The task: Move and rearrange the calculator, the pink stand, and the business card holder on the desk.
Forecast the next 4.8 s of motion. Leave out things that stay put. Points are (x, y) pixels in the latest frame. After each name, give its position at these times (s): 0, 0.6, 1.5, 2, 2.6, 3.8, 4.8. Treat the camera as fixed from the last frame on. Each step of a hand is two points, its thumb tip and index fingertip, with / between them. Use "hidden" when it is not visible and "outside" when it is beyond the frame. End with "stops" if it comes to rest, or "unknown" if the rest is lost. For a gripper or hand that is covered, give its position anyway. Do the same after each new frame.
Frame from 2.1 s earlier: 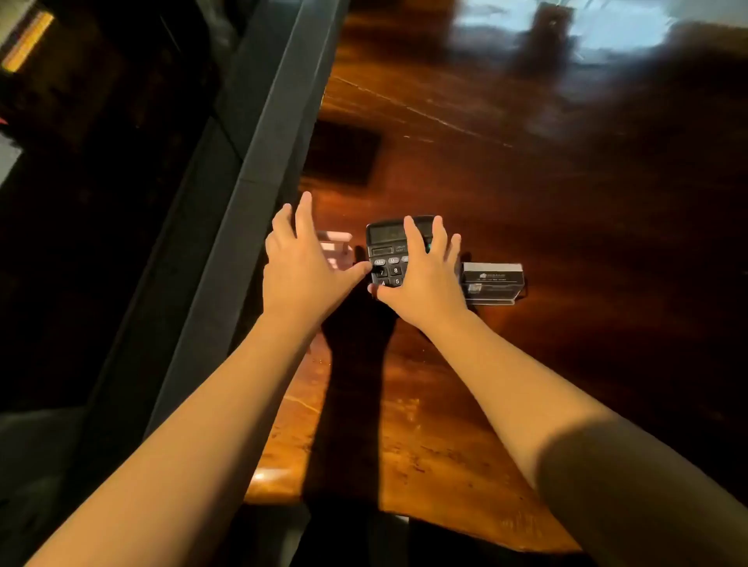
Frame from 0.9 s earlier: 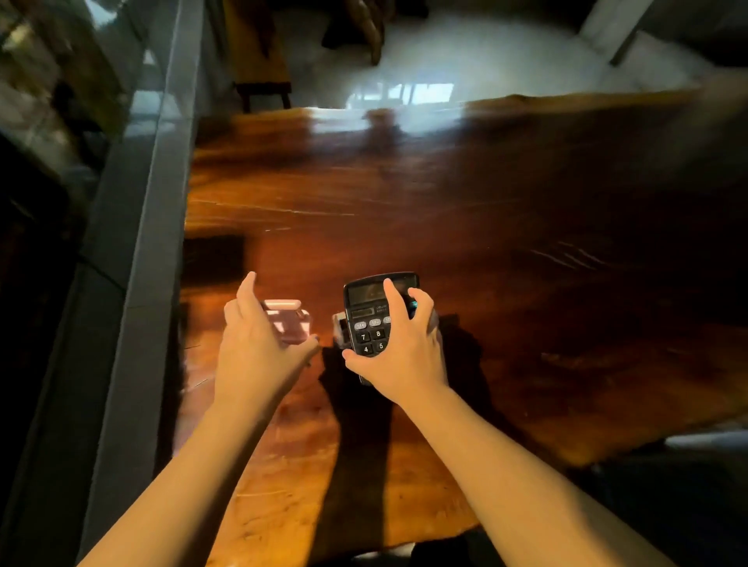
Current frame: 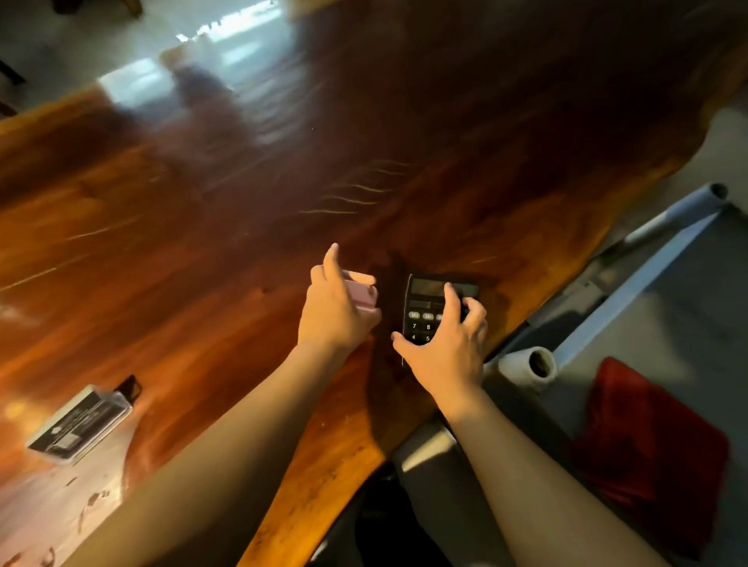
pink chair-shaped stand: (358, 292) (386, 283) (382, 293) stops
clear business card holder: (79, 424) (79, 424) (79, 424) (79, 424) (83, 414) (313, 288) (332, 298)
left hand: (381, 312)/(340, 244) (413, 306)/(367, 236) (122, 466)/(68, 438) outside outside (256, 424)/(232, 382) (83, 549)/(59, 458)
right hand: (394, 334)/(451, 287) (404, 334)/(460, 298) (171, 407)/(176, 368) (70, 453)/(21, 408) (78, 430)/(52, 401) (316, 295)/(312, 271) (184, 465)/(202, 374)

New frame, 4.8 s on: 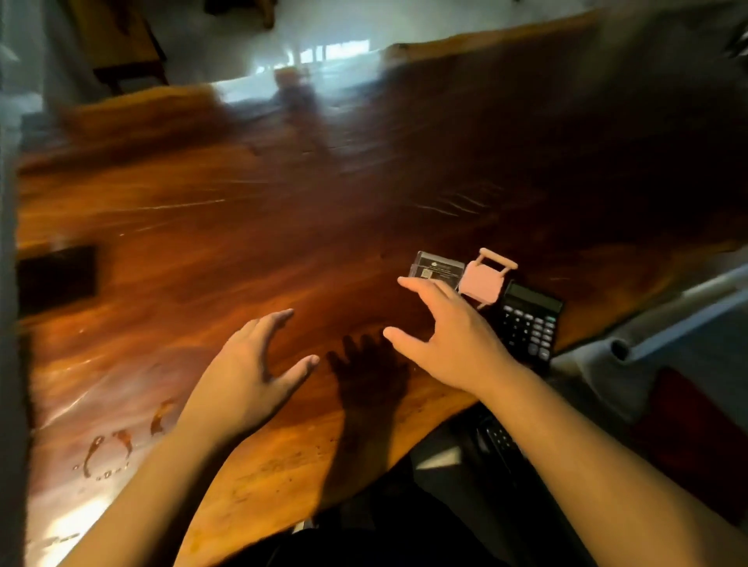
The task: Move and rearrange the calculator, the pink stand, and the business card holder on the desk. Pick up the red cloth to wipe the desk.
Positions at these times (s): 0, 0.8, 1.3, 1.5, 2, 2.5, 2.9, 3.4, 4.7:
red cloth: (684, 438) (684, 438) (684, 438) (684, 438) (689, 447) outside (727, 464) (446, 498) (294, 369)
left hand: (317, 360)/(293, 305) (715, 464)/(700, 371) outside/(747, 380) (730, 410)/(698, 368) (703, 400)/(681, 382) outside (686, 424)/(676, 402) (378, 485)/(374, 477) (226, 431)/(186, 414)
right hand: (387, 326)/(399, 274) outside outside outside (733, 455)/(740, 429) outside outside (486, 453)/(491, 456) (266, 375)/(263, 335)

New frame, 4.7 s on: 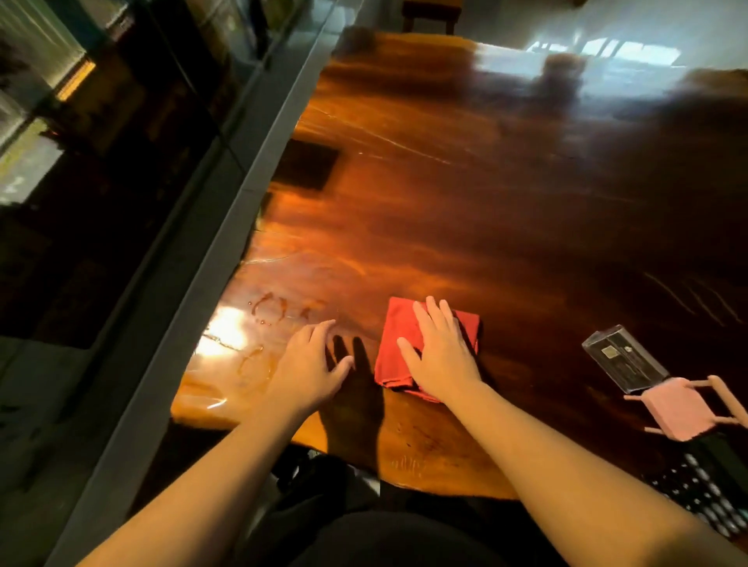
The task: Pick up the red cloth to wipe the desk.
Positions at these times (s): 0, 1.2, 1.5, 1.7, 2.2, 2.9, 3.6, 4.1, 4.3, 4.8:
red cloth: (425, 347) (335, 330) (289, 329) (283, 335) (335, 380) (370, 354) (279, 349) (287, 381) (314, 391) (414, 420)
left hand: (352, 357)/(333, 321) (254, 404)/(205, 350) (245, 418)/(195, 354) (248, 421)/(196, 351) (268, 422)/(218, 353) (253, 421)/(202, 358) (235, 422)/(188, 358) (225, 439)/(217, 354) (243, 442)/(240, 350) (349, 442)/(343, 345)
right hand: (403, 336)/(420, 301) (285, 326)/(305, 290) (234, 329)/(252, 290) (228, 338)/(243, 297) (285, 394)/(290, 346) (317, 347)/(331, 309) (220, 351)/(236, 310) (234, 394)/(240, 349) (263, 401)/(268, 356) (369, 407)/(386, 364)

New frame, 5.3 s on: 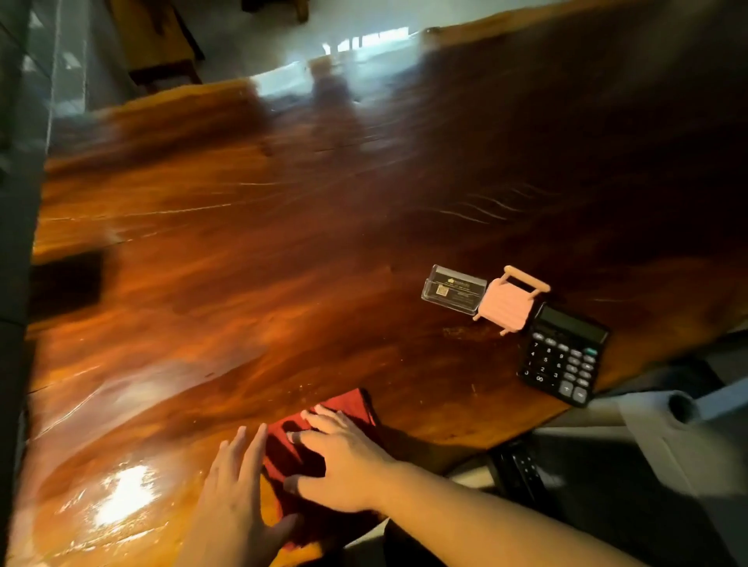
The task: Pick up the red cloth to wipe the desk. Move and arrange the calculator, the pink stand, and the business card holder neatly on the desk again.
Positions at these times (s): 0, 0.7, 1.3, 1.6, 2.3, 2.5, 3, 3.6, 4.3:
pink chair-shaped stand: (508, 303) (508, 303) (503, 301) (499, 303) (453, 276) (396, 280) (219, 327) (153, 354) (160, 348)
clear business card holder: (455, 290) (455, 290) (457, 292) (460, 296) (379, 301) (315, 316) (120, 366) (104, 384) (104, 386)
left hand: (318, 505)/(259, 413) (367, 393)/(327, 337) (444, 304)/(451, 254) (450, 297)/(461, 266) (372, 311)/(372, 282) (304, 330)/(301, 297) (95, 388)/(94, 354) (70, 400)/(79, 370) (94, 379)/(66, 345)
right hand: (287, 474)/(292, 425) (463, 362)/(467, 331) (490, 324)/(529, 250) (506, 328)/(522, 259) (458, 308)/(469, 224) (405, 315)/(402, 226) (227, 363)/(184, 284) (160, 379)/(108, 323) (213, 354)/(175, 291)

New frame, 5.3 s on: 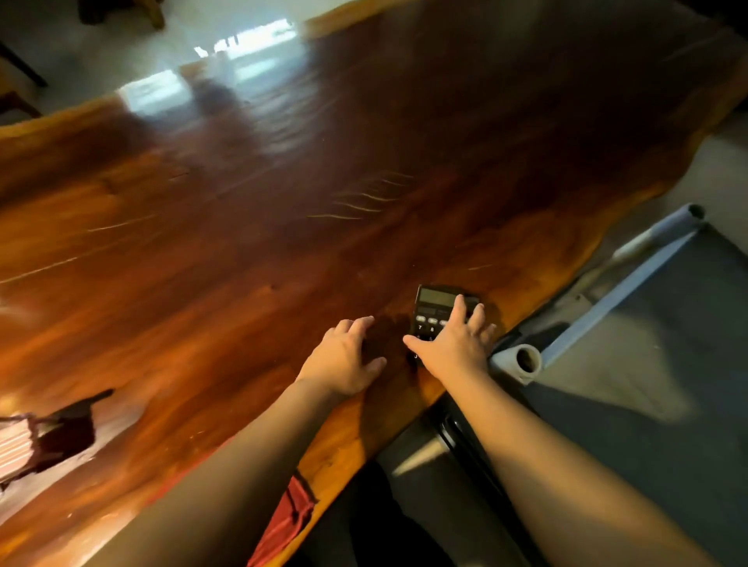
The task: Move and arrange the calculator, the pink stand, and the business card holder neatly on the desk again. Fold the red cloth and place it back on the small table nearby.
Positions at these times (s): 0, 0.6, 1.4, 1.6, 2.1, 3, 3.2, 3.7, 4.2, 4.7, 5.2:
black calculator: (442, 324) (410, 317) (102, 385) (83, 394) (91, 392) (99, 394) stops
red cloth: (275, 509) (275, 509) (275, 509) (275, 509) (275, 509) (275, 509) (275, 509) (243, 507) (189, 474) (233, 449) (525, 500)
left hand: (384, 357)/(370, 314) (312, 369)/(289, 330) (47, 557)/(12, 527) outside outside (124, 511)/(98, 474) (160, 506)/(136, 468) (160, 515)/(159, 504) (106, 512)/(96, 516) (110, 418)/(123, 414) (484, 432)/(518, 438)
right hand: (406, 336)/(463, 293) (368, 345)/(419, 290) (64, 447)/(102, 352) (47, 456)/(79, 361) (57, 450)/(86, 364) (171, 430)/(179, 377) (212, 458)/(214, 406) (236, 471)/(241, 457) (221, 465)/(222, 460) (274, 436)/(268, 411) (691, 561)/(679, 526)

